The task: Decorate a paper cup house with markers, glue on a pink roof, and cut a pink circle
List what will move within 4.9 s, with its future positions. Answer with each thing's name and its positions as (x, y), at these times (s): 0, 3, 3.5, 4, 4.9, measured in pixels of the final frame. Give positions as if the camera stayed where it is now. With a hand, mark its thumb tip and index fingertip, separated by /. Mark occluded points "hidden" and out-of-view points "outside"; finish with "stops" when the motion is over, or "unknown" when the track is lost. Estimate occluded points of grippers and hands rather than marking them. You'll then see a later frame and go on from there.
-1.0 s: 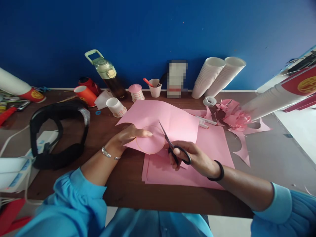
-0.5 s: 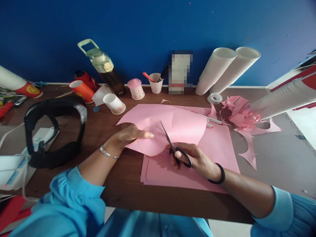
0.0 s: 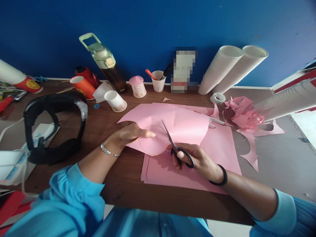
black-handled scissors: (175, 147) (177, 149) (177, 149) (179, 148) (183, 146)
large pink paper sheet: hidden hidden (171, 132) (172, 133) (180, 135)
pink paper circle: hidden hidden (150, 140) (151, 137) (158, 128)
right hand: (177, 152)/(166, 153) (178, 153)/(169, 156) (178, 153)/(169, 156) (179, 151)/(170, 154) (182, 150)/(173, 148)

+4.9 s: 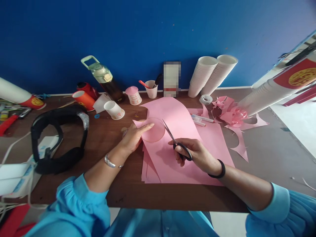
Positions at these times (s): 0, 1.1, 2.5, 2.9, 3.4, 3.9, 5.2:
large pink paper sheet: (173, 135) (174, 138) (171, 141) (171, 142) (170, 144) (168, 145) (166, 148)
pink paper circle: (153, 130) (156, 136) (154, 136) (153, 137) (152, 137) stops
left hand: (155, 123)/(155, 120) (158, 132)/(159, 133) (158, 131)/(157, 134) (157, 132)/(156, 133) (155, 132)/(151, 135) (154, 132)/(149, 136) (153, 131)/(151, 130)
right hand: (174, 146)/(168, 147) (173, 144)/(173, 154) (174, 146)/(168, 149) stops

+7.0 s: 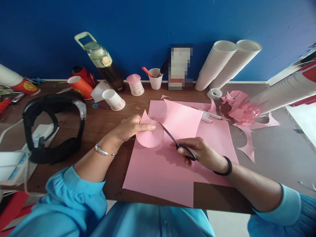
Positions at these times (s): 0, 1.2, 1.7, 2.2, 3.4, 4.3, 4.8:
black-handled scissors: (178, 144) (178, 147) (180, 139) (202, 121) (194, 120) (208, 121) (188, 132)
large pink paper sheet: (165, 154) (163, 158) (163, 168) stops
pink paper circle: (150, 134) (148, 138) (149, 136) (148, 119) (149, 156) (186, 121) (156, 120)
left hand: (156, 127)/(153, 128) (157, 133)/(154, 133) (154, 132)/(151, 130) (150, 112)/(150, 111) (155, 153)/(152, 148) (182, 144)/(180, 120) (160, 120)/(160, 117)
right hand: (177, 148)/(172, 149) (176, 153)/(169, 151) (178, 143)/(173, 143) (193, 125)/(191, 115) (199, 126)/(193, 118) (198, 128)/(199, 119) (179, 140)/(178, 128)

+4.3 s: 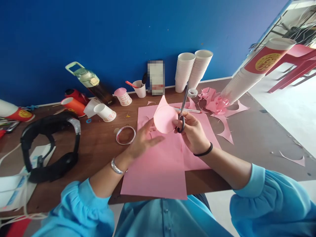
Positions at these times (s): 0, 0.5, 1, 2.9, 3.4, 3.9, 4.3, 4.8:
black-handled scissors: (182, 115) (170, 128) (164, 133) stops
pink paper circle: (165, 118) (143, 122) (149, 131) (149, 131) (147, 131) (146, 130) (145, 129) (143, 128)
left hand: (165, 138)/(163, 119) (146, 122)/(146, 120) (152, 130)/(151, 131) (151, 130)/(150, 132) (150, 130)/(149, 131) (149, 130)/(149, 131) (148, 129)/(149, 128) (147, 127)/(148, 127)
right hand: (173, 121)/(176, 115) (162, 135)/(163, 126) (160, 141)/(164, 140) (162, 139)/(160, 135) stops

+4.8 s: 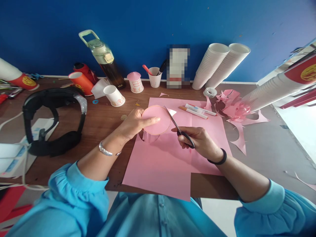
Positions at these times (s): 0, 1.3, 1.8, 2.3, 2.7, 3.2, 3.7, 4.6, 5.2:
pink paper circle: (156, 120) (153, 116) (151, 113) (154, 118) (154, 118) stops
left hand: (162, 119)/(160, 120) (158, 115)/(157, 116) (155, 112)/(156, 114) (159, 116)/(160, 116) (159, 116)/(156, 120) (161, 118)/(155, 123) (160, 119)/(160, 121) (161, 119)/(161, 121) (160, 119)/(158, 121)

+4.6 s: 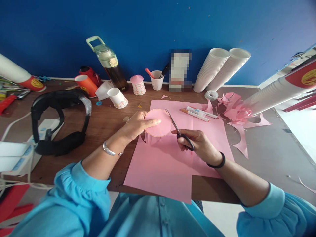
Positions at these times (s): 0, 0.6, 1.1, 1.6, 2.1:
pink paper circle: (158, 122) (157, 122) (156, 121) (154, 122) (154, 114)
left hand: (163, 121)/(163, 123) (162, 121)/(160, 123) (161, 121)/(159, 123) (159, 121)/(158, 121) (157, 113)/(158, 111)
right hand: (177, 138)/(170, 134) (178, 137)/(171, 135) (178, 138)/(171, 136) (179, 136)/(173, 134) (180, 133)/(182, 128)

